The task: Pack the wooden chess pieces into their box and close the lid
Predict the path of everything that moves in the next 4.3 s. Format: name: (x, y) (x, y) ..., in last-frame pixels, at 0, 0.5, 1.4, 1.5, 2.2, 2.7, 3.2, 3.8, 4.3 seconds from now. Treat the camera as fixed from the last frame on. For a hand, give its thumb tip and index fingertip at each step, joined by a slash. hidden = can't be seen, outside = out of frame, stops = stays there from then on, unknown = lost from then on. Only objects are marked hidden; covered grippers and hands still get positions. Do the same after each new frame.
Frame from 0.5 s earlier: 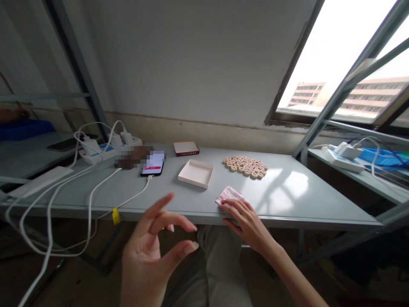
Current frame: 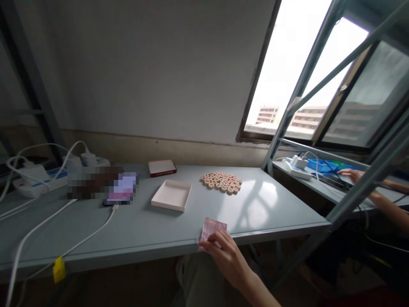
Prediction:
folded paper chessboard with red print: (213, 232) (198, 198) (169, 183) (170, 180) (170, 181) (172, 189) (173, 190) (172, 192) (180, 192)
right hand: (209, 244)/(199, 243) (204, 194)/(202, 193) (176, 184)/(174, 174) (177, 180)/(175, 174) (185, 172)/(181, 173) (179, 187)/(175, 182) (181, 191)/(175, 185) (178, 193)/(178, 190) (211, 188)/(212, 183)

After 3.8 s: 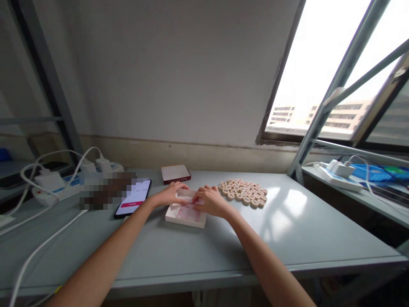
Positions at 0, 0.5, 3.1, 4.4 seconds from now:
folded paper chessboard with red print: (189, 211) (205, 218) stops
shallow white box tray: (187, 211) (187, 211) (201, 212) (204, 210)
left hand: (187, 202)/(189, 191) (184, 192)/(182, 192) (195, 196)/(190, 193) (200, 196)/(192, 192)
right hand: (194, 206)/(194, 202) (232, 200)/(232, 194) (239, 186)/(237, 180) (225, 186)/(224, 184)

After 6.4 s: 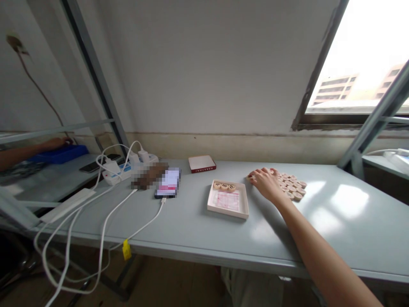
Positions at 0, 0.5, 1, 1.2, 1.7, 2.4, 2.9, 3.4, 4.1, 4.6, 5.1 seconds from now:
round wooden chess piece: (251, 179) (244, 178) (241, 187) stops
round wooden chess piece: hidden hidden hidden hidden (263, 183) (221, 190) (218, 194) stops
round wooden chess piece: hidden hidden hidden hidden hidden hidden (256, 182) (225, 192) stops
right hand: (253, 177)/(250, 178) (245, 180)/(243, 178) (242, 189)/(239, 185) (242, 186)/(241, 187) (264, 185)/(265, 181) (224, 190)/(223, 188) (257, 182)/(257, 181) (229, 194)/(227, 191) (266, 181)/(264, 182) (268, 181)/(264, 183) (257, 182)/(258, 181)

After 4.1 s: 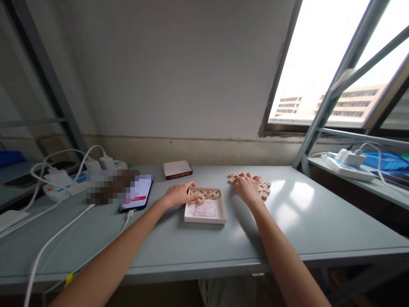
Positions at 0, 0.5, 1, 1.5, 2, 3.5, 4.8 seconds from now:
round wooden chess piece: hidden (237, 187) (231, 184) (209, 197) stops
round wooden chess piece: hidden hidden hidden hidden (232, 185) (215, 200) (215, 200)
round wooden chess piece: hidden hidden hidden hidden hidden (243, 192) (188, 206)
left hand: (201, 196)/(195, 189) (202, 196)/(195, 189) (202, 197)/(195, 189) (202, 197)/(195, 189) (199, 192)/(194, 189) (198, 199)/(194, 191) (194, 206)/(195, 190)
right hand: (238, 184)/(236, 185) (239, 184)/(236, 185) (230, 185)/(230, 184) (210, 202)/(209, 198) (231, 184)/(229, 181) (244, 191)/(242, 191) (249, 198)/(247, 198)

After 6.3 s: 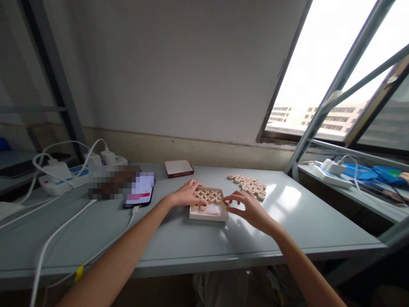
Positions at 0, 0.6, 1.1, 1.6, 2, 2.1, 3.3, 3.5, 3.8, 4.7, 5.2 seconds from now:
round wooden chess piece: (226, 203) (211, 202) stops
round wooden chess piece: hidden hidden (244, 196) (223, 205) (217, 201) stops
round wooden chess piece: hidden hidden hidden hidden hidden (236, 182) (193, 203) (193, 204) (193, 204) (193, 204) hidden
round wooden chess piece: hidden hidden hidden hidden hidden hidden hidden hidden (232, 183) (214, 197) (207, 201)
left hand: (207, 205)/(204, 188) (207, 203)/(204, 188) (203, 194)/(202, 189) (198, 190)/(194, 186) (196, 187)/(189, 194) (195, 186)/(189, 193) (197, 196)/(185, 206) (198, 202)/(184, 206) (197, 203)/(185, 206) (198, 201)/(184, 206) (204, 200)/(186, 204)
right hand: (228, 207)/(224, 202) (241, 193)/(239, 191) (246, 196)/(241, 195) (218, 209)/(220, 208) (234, 182)/(232, 181) (236, 182)/(234, 180) (203, 194)/(201, 197) (227, 180)/(224, 178) (231, 182)/(228, 181) (210, 201)/(207, 196) (214, 195)/(210, 197)

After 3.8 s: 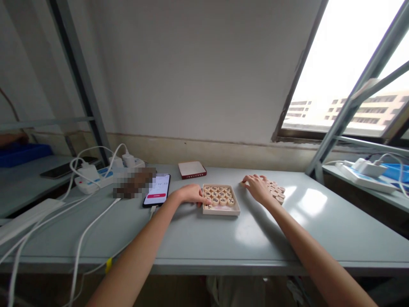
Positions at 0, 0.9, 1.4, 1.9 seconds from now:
round wooden chess piece: (247, 184) (229, 199) (221, 203) (217, 207)
left hand: (212, 205)/(199, 207) (212, 203)/(198, 207) (218, 202)/(200, 205) (220, 207)/(204, 201)
right hand: (245, 183)/(242, 183) (225, 203)/(221, 198) (229, 198)/(224, 200) (249, 193)/(246, 190)

